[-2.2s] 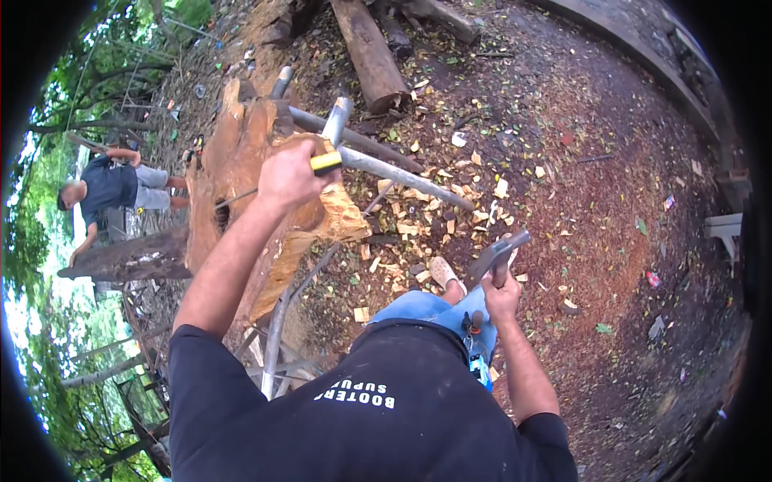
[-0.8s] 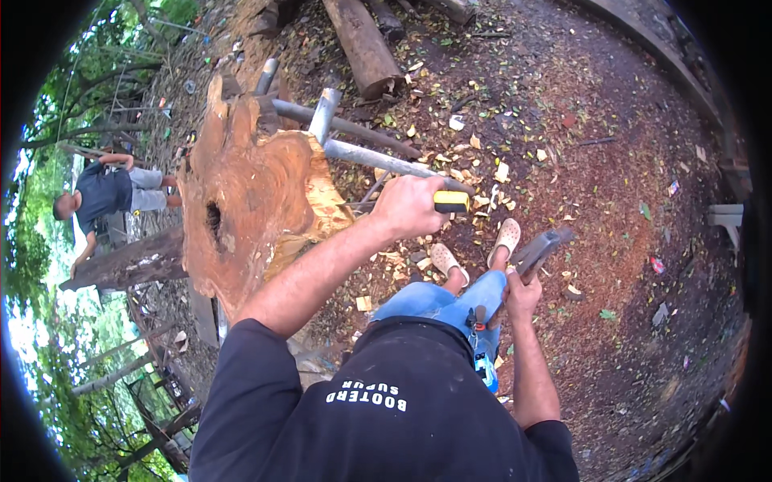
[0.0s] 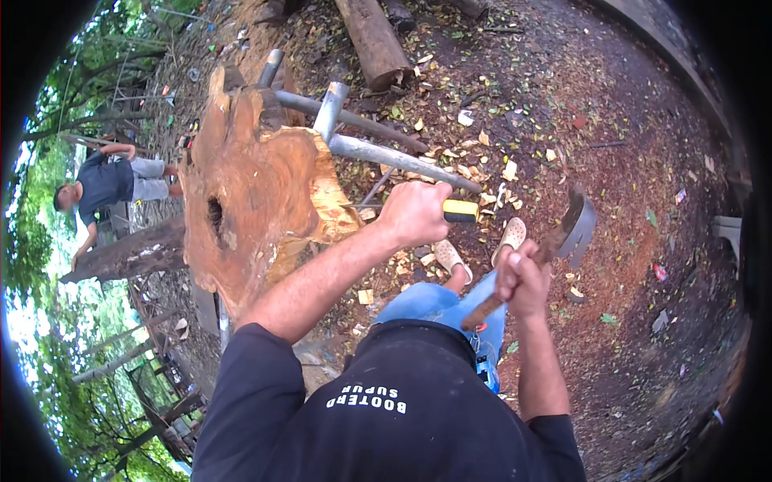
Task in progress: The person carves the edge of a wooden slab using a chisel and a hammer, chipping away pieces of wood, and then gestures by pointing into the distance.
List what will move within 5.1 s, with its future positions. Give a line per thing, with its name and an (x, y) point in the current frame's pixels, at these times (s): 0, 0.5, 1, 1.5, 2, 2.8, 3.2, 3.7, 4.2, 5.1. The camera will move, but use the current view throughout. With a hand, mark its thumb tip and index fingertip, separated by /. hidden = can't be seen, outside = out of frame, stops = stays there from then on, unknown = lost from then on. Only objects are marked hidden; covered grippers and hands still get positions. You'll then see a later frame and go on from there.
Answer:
chisel with yellow and black handle: (417, 208) (417, 215) (410, 224) (405, 227) (401, 233) (391, 238) (388, 239) (381, 239) (367, 83) (370, 106)
claw hammer with wooden handle: (534, 263) (474, 266) (484, 272) (512, 287) (503, 277) (444, 283) (452, 285) (449, 274) (498, 270) (508, 264)
left hand: (439, 214)/(438, 200) (437, 225)/(436, 212) (432, 235)/(432, 220) (429, 236)/(429, 223) (422, 247)/(424, 234) (412, 253)/(414, 240) (407, 258)/(411, 247) (404, 256)/(408, 248) (417, 77)/(385, 73) (403, 95)/(380, 81)
right hand: (502, 254)/(505, 262) (457, 273)/(460, 271) (462, 279)/(466, 278) (478, 276)/(483, 279) (478, 283)/(481, 287) (429, 291)/(433, 290) (431, 288)/(436, 288) (435, 280)/(436, 276) (483, 270)/(483, 268) (491, 260)/(500, 259)

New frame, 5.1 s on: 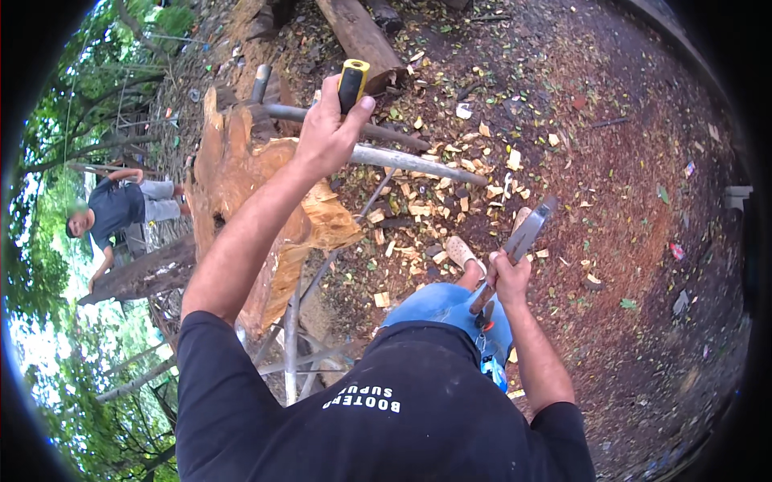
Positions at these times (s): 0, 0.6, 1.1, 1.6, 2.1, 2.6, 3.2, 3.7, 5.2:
chisel with yellow and black handle: (345, 111) (364, 134) (359, 132) (354, 125) (354, 122) (352, 126) (346, 130) (351, 130) (341, 140)
claw hammer with wooden handle: (511, 254) (512, 228) (486, 142) (496, 88) (490, 63) (440, 111) (474, 66) (473, 49) (449, 107)
left hand: (375, 96)/(352, 86) (396, 131)/(386, 96) (392, 124)/(379, 94) (386, 115)/(372, 89) (383, 113)/(368, 90) (378, 113)/(362, 94) (373, 111)/(355, 97) (371, 113)/(352, 107) (360, 112)/(341, 106)
right hand: (494, 252)/(503, 250) (500, 227)/(505, 217) (479, 141)/(477, 136) (475, 82)/(477, 84) (453, 64)/(451, 64) (428, 97)/(433, 97) (447, 53)/(447, 50) (432, 32)/(439, 37) (426, 97)/(432, 95)

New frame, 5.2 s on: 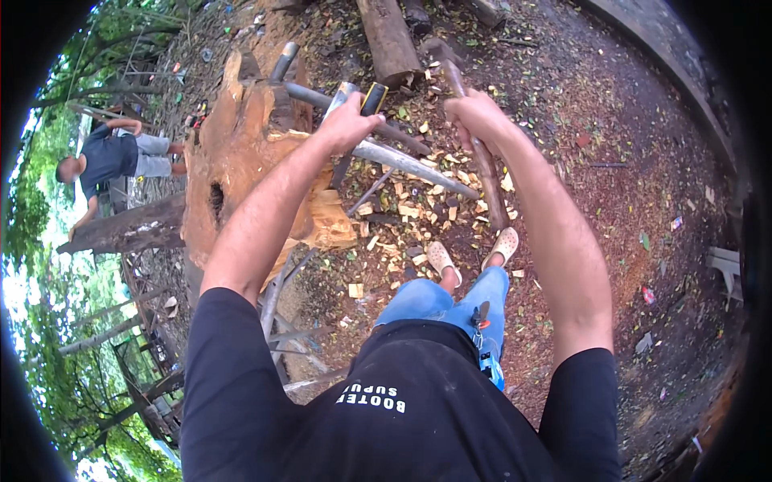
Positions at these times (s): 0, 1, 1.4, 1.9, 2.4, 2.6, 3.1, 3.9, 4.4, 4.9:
chisel with yellow and black handle: (358, 134) (393, 183) (409, 157) (405, 159) (393, 155) (394, 150) (387, 147) (380, 144) (373, 149) (400, 220)
claw hammer with wooden handle: (470, 128) (538, 261) (554, 254) (491, 201) (494, 176) (497, 161) (487, 139) (476, 120) (477, 126) (544, 165)
left hand: (383, 111)/(365, 101) (441, 173)/(418, 165) (466, 151)/(451, 137) (441, 148)/(437, 137) (427, 141)/(421, 132) (424, 131)/(419, 123) (415, 123)/(409, 117) (400, 118)/(399, 116) (396, 121)/(394, 121) (430, 232)/(428, 217)
right hand: (452, 114)/(457, 113) (526, 248)/(528, 244) (542, 239)/(541, 232) (489, 188)/(487, 181) (480, 168)/(478, 163) (478, 154)/(476, 149) (471, 132)/(469, 127) (453, 114)/(452, 111) (460, 121)/(455, 117) (528, 159)/(524, 155)

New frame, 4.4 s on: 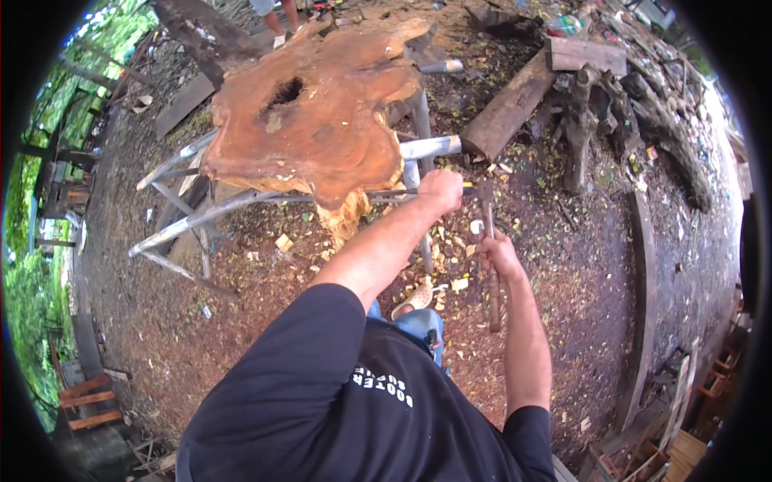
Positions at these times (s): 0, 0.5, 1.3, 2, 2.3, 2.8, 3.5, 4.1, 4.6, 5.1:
chisel with yellow and black handle: (419, 189) (390, 254) (376, 272) (367, 267) (364, 266) (353, 263) (347, 258) (392, 275) (384, 266) (386, 258)
claw hammer with wooden handle: (491, 251) (499, 308) (456, 344) (381, 373) (361, 339) (354, 317) (342, 314) (371, 350) stops
left hand: (452, 192)/(450, 188) (399, 279)/(408, 271) (379, 295)/(388, 291) (377, 298)/(378, 281) (377, 300)/(372, 279) (361, 299)/(357, 277) (352, 295)/(348, 274) (404, 313)/(421, 285) (397, 311)/(414, 289) (398, 296)/(409, 279)
right hand: (486, 237)/(485, 231) (494, 295)/(494, 291) (459, 329)/(461, 325) (371, 345)/(373, 354) (344, 317)/(346, 326) (343, 303)/(343, 308) (332, 301)/(338, 304) (363, 332)/(364, 340) stops

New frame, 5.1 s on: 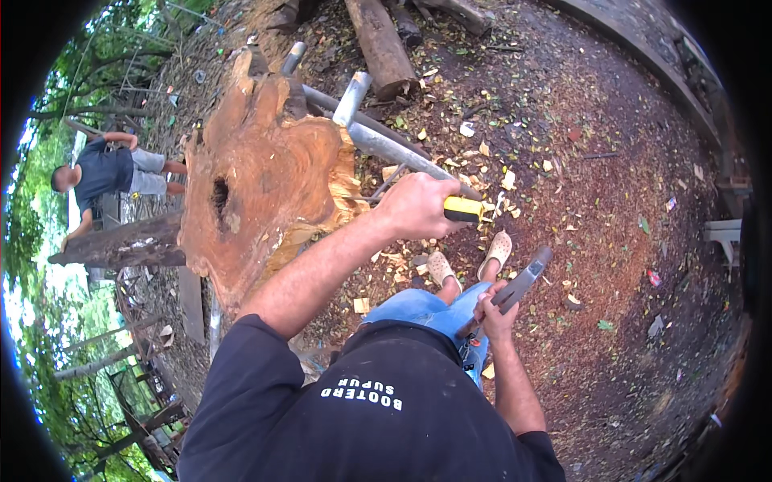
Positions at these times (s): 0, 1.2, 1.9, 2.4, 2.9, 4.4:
chisel with yellow and black handle: (419, 204) (404, 230) (394, 232) (389, 237) (377, 243) (388, 235)
claw hammer with wooden handle: (505, 292) (504, 302) (448, 283) (464, 303) (473, 326) (484, 280)
left hand: (465, 220)/(456, 197) (428, 245)/(421, 231) (419, 253)/(418, 240) (414, 255)/(405, 244) (395, 265)/(398, 256) (425, 255)/(416, 241)
right hand: (482, 291)/(491, 293) (472, 291)/(477, 292) (437, 286)/(442, 285) (439, 290)/(445, 294) (442, 304)/(452, 310) (467, 282)/(471, 280)

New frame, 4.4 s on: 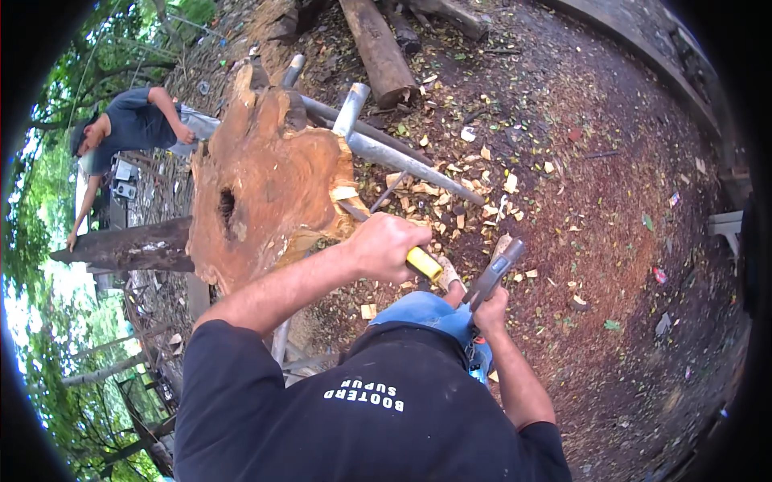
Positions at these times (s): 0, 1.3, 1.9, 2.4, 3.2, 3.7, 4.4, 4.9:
chisel with yellow and black handle: (391, 240) (386, 246) (372, 252) (374, 253) (307, 168) (312, 177) (303, 180) (311, 102)
claw hammer with wooden handle: (487, 283) (443, 311) (459, 323) (463, 271) (506, 270) (515, 273) (517, 274) (522, 277)
left hand: (428, 258)/(418, 245) (405, 268)/(404, 258) (385, 277)/(392, 266) (403, 271)/(393, 266) (352, 162)/(333, 154) (344, 177)/(339, 161) (338, 185)/(330, 169) (369, 97)/(346, 82)
right hand: (471, 286)/(474, 284) (424, 292)/(433, 294) (424, 299)/(436, 304) (440, 273)/(446, 262) (495, 268)/(498, 267) (505, 272)/(506, 274) (510, 267)/(512, 267) (516, 266)/(518, 268)

